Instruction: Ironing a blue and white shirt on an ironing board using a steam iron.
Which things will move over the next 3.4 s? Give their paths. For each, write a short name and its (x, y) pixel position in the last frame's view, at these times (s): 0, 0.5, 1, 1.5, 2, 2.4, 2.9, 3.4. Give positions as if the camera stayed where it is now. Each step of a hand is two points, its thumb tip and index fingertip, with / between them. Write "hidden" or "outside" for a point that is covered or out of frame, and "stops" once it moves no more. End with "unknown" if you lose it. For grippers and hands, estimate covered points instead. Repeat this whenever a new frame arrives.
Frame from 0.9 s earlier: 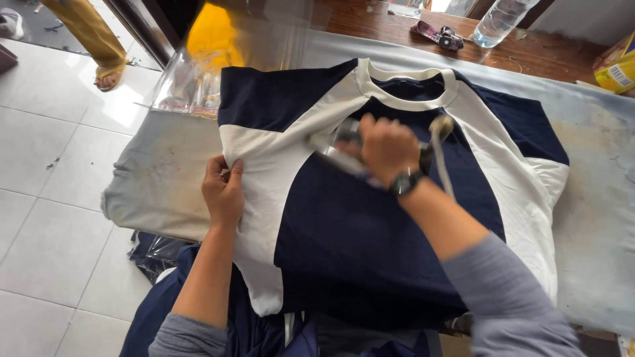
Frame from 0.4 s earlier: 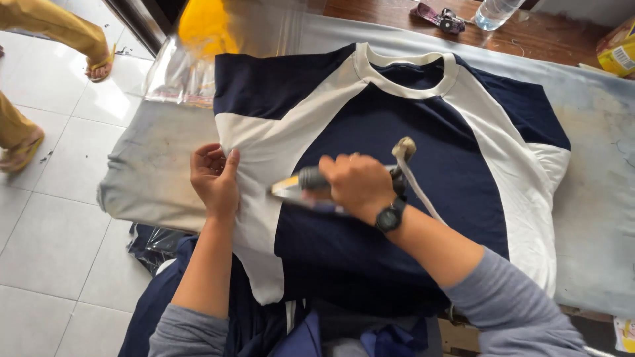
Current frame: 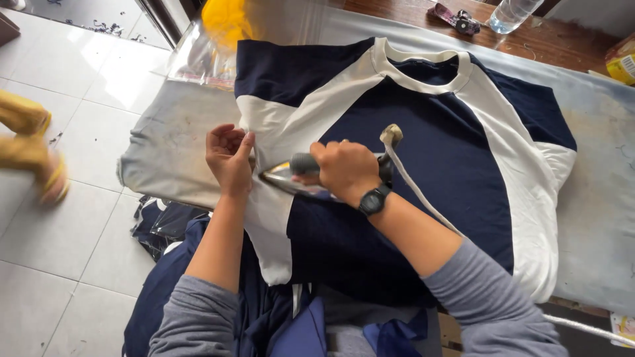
steam iron with grey handle: (319, 176) (313, 167) (454, 119) (511, 220) (507, 196) (520, 160) (544, 237) (421, 154)
left hand: (253, 132)/(233, 126) (252, 133)/(232, 126) (248, 133)/(235, 127) (323, 151)/(320, 122) (339, 167)/(332, 134) (340, 165)/(332, 133) (287, 149)/(279, 123) (234, 142)/(231, 131)
right hand: (298, 177)/(325, 154) (290, 174)/(319, 152) (426, 106)/(465, 106) (490, 201)/(533, 211) (489, 182)/(536, 186) (508, 134)/(546, 145) (524, 209)/(563, 227) (394, 140)/(434, 142)

